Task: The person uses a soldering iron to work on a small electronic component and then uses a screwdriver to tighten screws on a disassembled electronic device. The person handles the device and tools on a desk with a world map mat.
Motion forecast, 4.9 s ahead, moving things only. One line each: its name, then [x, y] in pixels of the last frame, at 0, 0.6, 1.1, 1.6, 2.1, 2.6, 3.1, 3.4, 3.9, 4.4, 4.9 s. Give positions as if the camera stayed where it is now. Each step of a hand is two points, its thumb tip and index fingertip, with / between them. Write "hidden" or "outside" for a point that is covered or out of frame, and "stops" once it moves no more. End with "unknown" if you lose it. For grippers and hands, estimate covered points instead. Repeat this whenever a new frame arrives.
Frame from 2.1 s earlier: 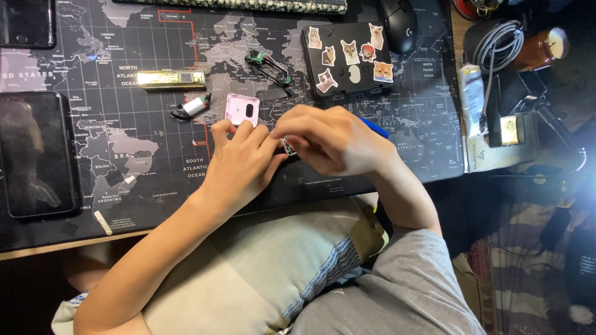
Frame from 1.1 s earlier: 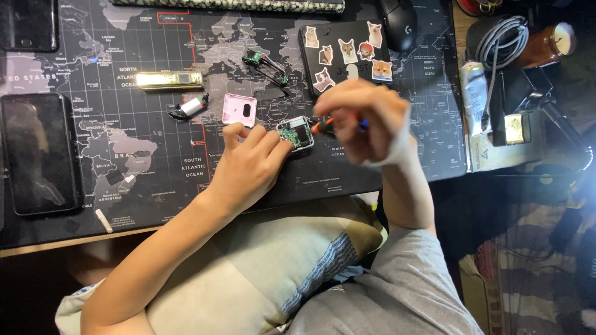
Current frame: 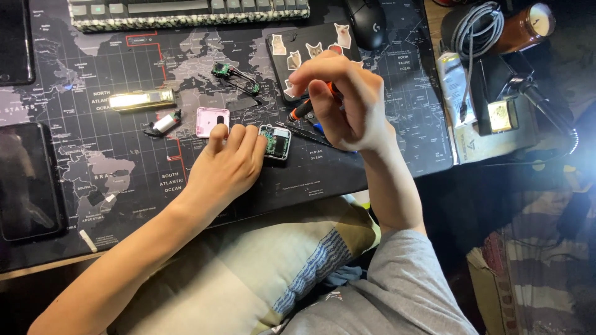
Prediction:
orange and black screwdriver: [314, 101] [317, 97] [321, 95] [324, 94] [324, 90] [318, 79] [323, 128] [311, 132] [309, 131] [302, 133] [299, 136]
left hand: [243, 142]/[247, 158] [248, 144]/[246, 156] [251, 139]/[248, 145] [261, 142]/[254, 141] [206, 107]/[198, 114] [198, 112]/[193, 121] [285, 169]/[257, 125] [287, 163]/[258, 134] [287, 161]/[259, 131] [285, 159]/[261, 122] [278, 161]/[263, 119]
right hand: [317, 85]/[297, 82] [321, 78]/[301, 75] [323, 78]/[302, 74] [324, 77]/[303, 72] [331, 71]/[312, 67] [329, 57]/[321, 50] [331, 114]/[327, 114] [308, 114]/[301, 112] [304, 112]/[299, 112] [297, 122]/[279, 108] [282, 139]/[273, 115]

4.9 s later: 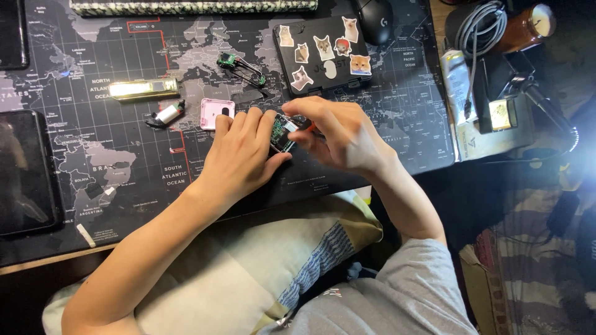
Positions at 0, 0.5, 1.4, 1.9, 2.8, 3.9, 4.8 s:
right hand: [296, 133]/[286, 109] [303, 128]/[280, 114] [306, 125]/[281, 111] [309, 125]/[283, 110] [305, 122]/[282, 103] [298, 122]/[287, 103] [293, 125]/[285, 113]

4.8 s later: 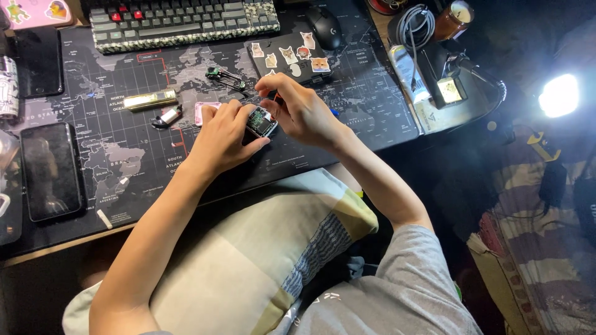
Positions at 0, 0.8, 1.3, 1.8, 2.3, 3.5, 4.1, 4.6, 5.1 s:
small open device with green circuit board: [261, 122] [259, 125] [260, 127] [265, 131] [267, 138] [258, 156] [181, 146] [163, 148] [213, 162]
orange and black screwdriver: [276, 98] hidden hidden hidden hidden [275, 79] hidden hidden hidden
left hand: [263, 143]/[253, 109] [265, 145]/[253, 105] [265, 144]/[254, 111] [269, 148]/[256, 116] [270, 155]/[258, 122] [261, 176]/[248, 143] [191, 164]/[179, 134] [173, 167]/[159, 136] [220, 179]/[204, 149]
right hand: [267, 99]/[257, 87] [277, 124]/[279, 121] [273, 120]/[279, 119] [271, 124]/[280, 121] [275, 135]/[281, 128] [263, 84]/[266, 86] [267, 132]/[264, 130] [261, 136]/[269, 131] [216, 112]/[215, 106]

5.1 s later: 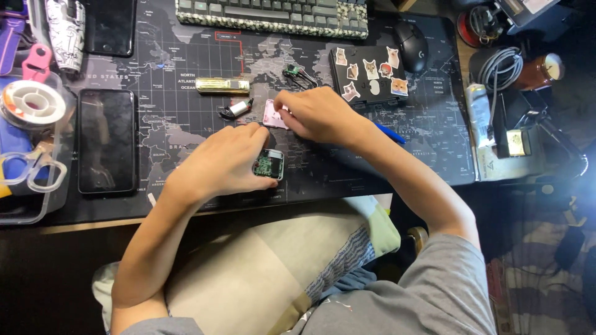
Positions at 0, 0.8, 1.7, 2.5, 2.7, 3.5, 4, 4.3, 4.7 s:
small open device with green circuit board: [268, 165] [283, 162] stops
left hand: [273, 185]/[262, 148] [285, 188]/[288, 141] [288, 189]/[287, 146] [287, 183]/[289, 142] [287, 180]/[290, 144] [289, 184]/[288, 140] stops
right hand: [283, 112]/[283, 107] [329, 137]/[326, 134] [326, 140]/[324, 139] [307, 156]/[290, 151] [307, 168]/[286, 159] [313, 162]/[292, 161] [314, 167]/[295, 165] [309, 165]/[296, 162] [311, 160]/[297, 160]

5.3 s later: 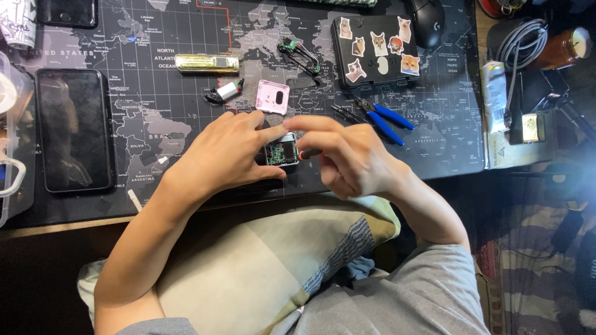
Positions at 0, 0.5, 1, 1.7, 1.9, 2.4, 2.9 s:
orange and black screwdriver: [315, 152] [319, 150] [324, 147] [326, 150] [326, 151] [347, 152] [310, 142]
right hand: [322, 152]/[299, 145] [310, 154]/[304, 141] [315, 148]/[310, 135] [329, 145]/[319, 136] [317, 158]/[315, 143] [347, 156]/[330, 144] [299, 156]/[306, 157]

